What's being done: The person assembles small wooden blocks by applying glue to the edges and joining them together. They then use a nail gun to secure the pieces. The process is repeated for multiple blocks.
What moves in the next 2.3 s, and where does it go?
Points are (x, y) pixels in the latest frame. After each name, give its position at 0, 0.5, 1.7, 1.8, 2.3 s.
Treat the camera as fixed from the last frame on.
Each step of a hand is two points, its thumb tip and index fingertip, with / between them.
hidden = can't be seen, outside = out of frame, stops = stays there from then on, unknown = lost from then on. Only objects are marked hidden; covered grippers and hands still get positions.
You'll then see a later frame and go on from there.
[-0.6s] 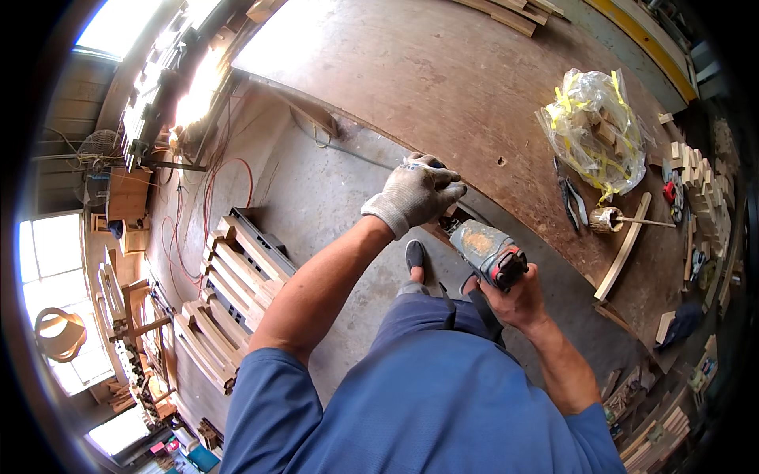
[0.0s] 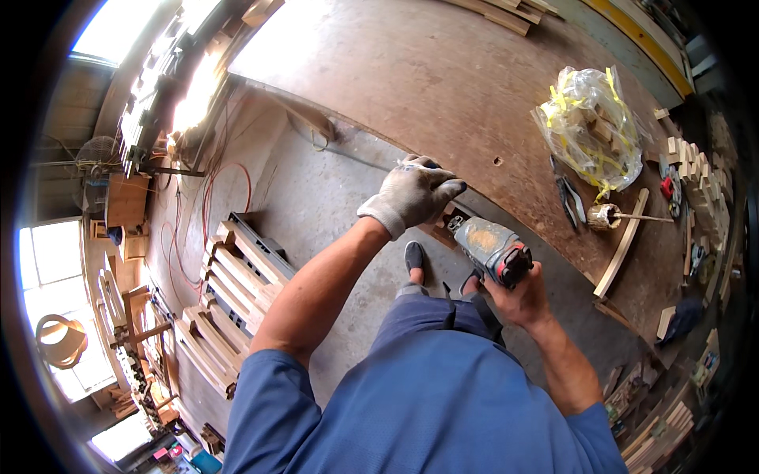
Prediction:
gray pneumatic nail gun: (490, 248) (492, 240) (641, 289) (640, 284) (655, 267)
wooden post assembly with end blocks: (436, 219) (437, 215) (414, 207) (414, 207) (421, 203)
left hand: (453, 190)/(451, 183) (445, 178)/(447, 167) (407, 235)/(382, 213) (406, 235)/(381, 214) (433, 219)/(392, 197)
right hand: (485, 279)/(490, 266) (487, 275)/(492, 265) (626, 301)/(638, 297) (626, 296)/(639, 292) (621, 274)/(629, 261)

